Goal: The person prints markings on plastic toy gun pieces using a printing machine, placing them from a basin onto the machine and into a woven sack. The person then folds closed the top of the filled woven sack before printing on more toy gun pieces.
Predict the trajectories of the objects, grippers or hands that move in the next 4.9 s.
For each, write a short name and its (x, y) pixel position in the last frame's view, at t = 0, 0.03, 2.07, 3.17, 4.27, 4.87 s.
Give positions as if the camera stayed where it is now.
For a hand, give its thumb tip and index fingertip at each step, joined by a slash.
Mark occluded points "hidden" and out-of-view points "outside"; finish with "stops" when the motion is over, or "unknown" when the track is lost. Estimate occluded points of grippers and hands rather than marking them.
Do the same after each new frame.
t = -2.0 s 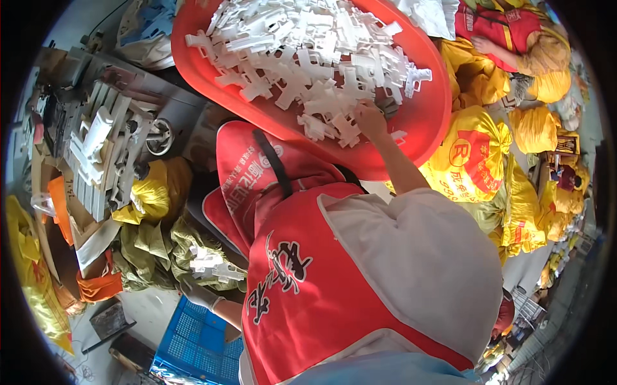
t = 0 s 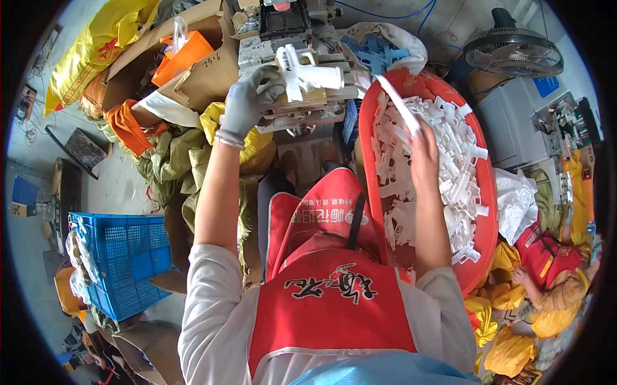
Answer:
white plastic toy gun piece: (399, 105) (388, 95) (280, 77) (258, 70) (219, 231) hidden
white plastic toy gun piece: hidden hidden (414, 203) (349, 78) (306, 80) (306, 80)
left hand: (279, 88)/(274, 76) (273, 88)/(268, 78) (223, 209)/(224, 204) (237, 101)/(229, 84) (216, 215)/(215, 206) (225, 211)/(225, 205)
right hand: (417, 138)/(417, 123) (407, 128)/(408, 112) (416, 207)/(420, 195) (377, 106)/(372, 86) (401, 224)/(411, 218) (385, 214)/(386, 201)

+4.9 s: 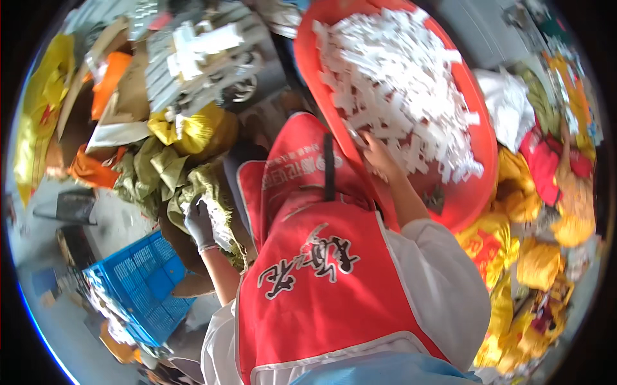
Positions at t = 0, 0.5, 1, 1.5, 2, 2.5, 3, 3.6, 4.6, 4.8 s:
white plastic toy gun piece: (201, 46) (201, 46) (209, 44) (175, 60) (157, 126) (158, 145) (172, 116) hidden (179, 120) (179, 120)
white plastic toy gun piece: (355, 135) (358, 104) (351, 70) outside (199, 41) (203, 46) stops
white plastic toy gun piece: hidden hidden hidden hidden hidden hidden hidden (372, 161) (360, 39) hidden
left hand: (201, 203)/(199, 196) (160, 124)/(157, 111) (187, 67)/(179, 57) (165, 93)/(153, 84) (159, 156)/(149, 153) (162, 171)/(154, 168) (165, 140)/(161, 138) (198, 197)/(198, 191) (244, 181)/(245, 179) (251, 180)/(251, 178)
right hand: (364, 147)/(361, 133) (372, 119)/(365, 108) (369, 95)/(360, 77) (278, 17)/outside (238, 34)/(213, 28) (279, 60)/(269, 45) (389, 124)/(387, 116) (378, 169)/(371, 149) (357, 47)/(358, 21) unknown

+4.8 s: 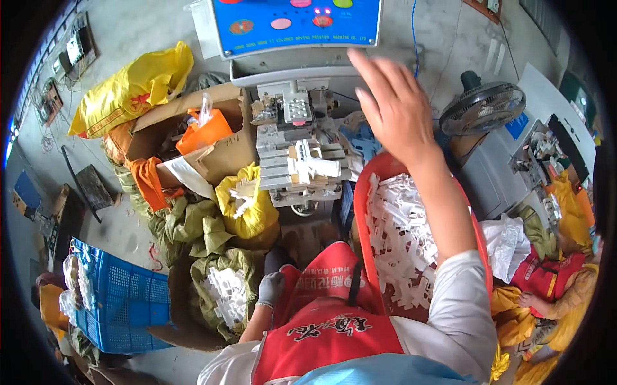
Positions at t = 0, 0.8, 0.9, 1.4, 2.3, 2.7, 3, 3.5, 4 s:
white plastic toy gun piece: (314, 166) (314, 166) (314, 166) (314, 166) (211, 289) (211, 289) (211, 289) hidden hidden
green woven sack: (224, 292) (224, 292) (224, 292) (224, 292) (238, 291) (249, 291) (247, 292) (248, 270) (232, 302)
left hand: (282, 279)/(283, 277) (287, 294)/(288, 290) (287, 294)/(288, 290) (288, 294)/(289, 289) (224, 321)/(220, 320) (220, 307)/(213, 310) (191, 311)/(193, 308) (100, 287)/(98, 279) (163, 337)/(164, 337)
right hand: (369, 97)/(356, 65) (354, 284)/(351, 279) (351, 305)/(349, 301) (344, 189)/(343, 176) (254, 282)/(245, 271) (251, 267)/(255, 252) (262, 254)/(264, 255) (226, 201)/(235, 176) (281, 271)/(279, 264)

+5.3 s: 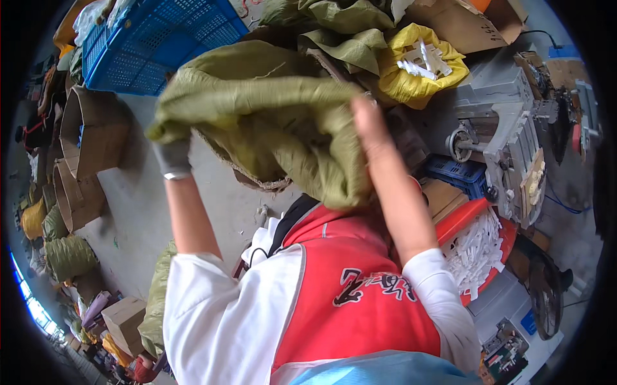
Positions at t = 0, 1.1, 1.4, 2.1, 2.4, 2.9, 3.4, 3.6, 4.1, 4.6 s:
green woven sack: (270, 120) (301, 138) (295, 133) (310, 126) (312, 122) (316, 125) (296, 126) (301, 139) (290, 149) (287, 140)
left hand: (160, 119)/(172, 102) (308, 163)/(311, 142) (233, 132)/(227, 127) (298, 55)/(293, 57) (304, 45)/(307, 44) (287, 95)/(289, 90) (261, 137)/(252, 127) (272, 157)/(263, 146) (193, 180)/(195, 178) (228, 183)/(224, 169)
right hand: (346, 93)/(334, 85) (389, 100)/(389, 91) (370, 141)/(371, 125) (368, 105)/(370, 98) (384, 103)/(384, 102) (391, 122)/(393, 113) (288, 194)/(275, 184) (286, 227)/(276, 230) (338, 156)/(337, 141) (356, 95)/(351, 92)

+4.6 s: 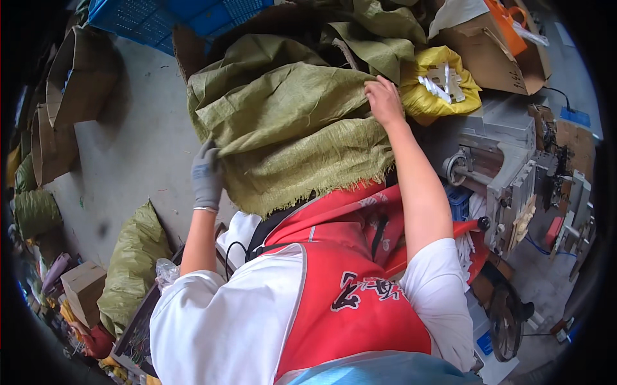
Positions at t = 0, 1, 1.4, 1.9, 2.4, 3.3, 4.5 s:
green woven sack: (294, 125) (328, 159) (306, 129) (316, 125) (310, 111) (309, 118) (309, 121)
left hand: (219, 159)/(218, 143) (248, 195)/(259, 197) (212, 141)/(212, 138) (229, 147)/(228, 146) (228, 150)/(228, 151) (251, 145)/(247, 146) (268, 187)/(265, 183)
right hand: (372, 97)/(368, 92) (500, 261)/(496, 253) (407, 50)/(410, 49) (383, 55)/(382, 55) (330, 57)/(323, 46) (350, 61)/(347, 53) (279, 164)/(282, 167)

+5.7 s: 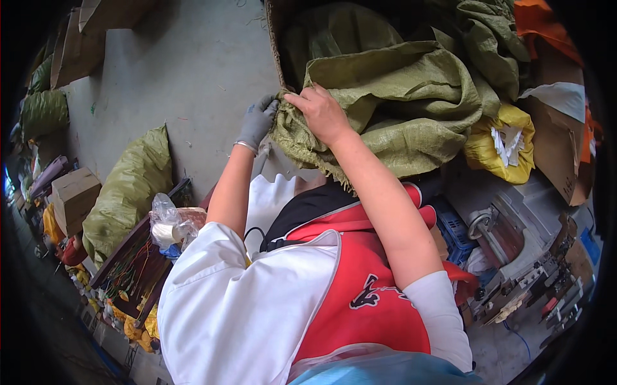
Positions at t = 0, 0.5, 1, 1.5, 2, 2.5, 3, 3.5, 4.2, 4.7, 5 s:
green woven sack: (381, 106) (374, 104) (371, 107) (384, 103) (368, 104) (370, 103) (373, 123) (371, 107) (381, 114) (406, 113) (423, 132)
left hand: (274, 102)/(270, 97) (271, 97)/(269, 93) (267, 96)/(272, 96) (287, 92)/(285, 92) (254, 99)/(253, 93) (247, 95)/(246, 89) (274, 83)/(275, 72) (308, 169)/(327, 162) (395, 59)/(387, 49) (400, 46)/(395, 47) (392, 90)/(392, 86)
right hand: (304, 104)/(288, 97) (296, 96)/(300, 98) (295, 99)/(288, 91) (314, 89)/(310, 88) (288, 83)/(285, 70) (332, 179)/(334, 156) (343, 194)/(338, 185) (371, 170)/(376, 163) (440, 154)/(448, 157) (448, 158)/(448, 148) (444, 188)/(455, 174)

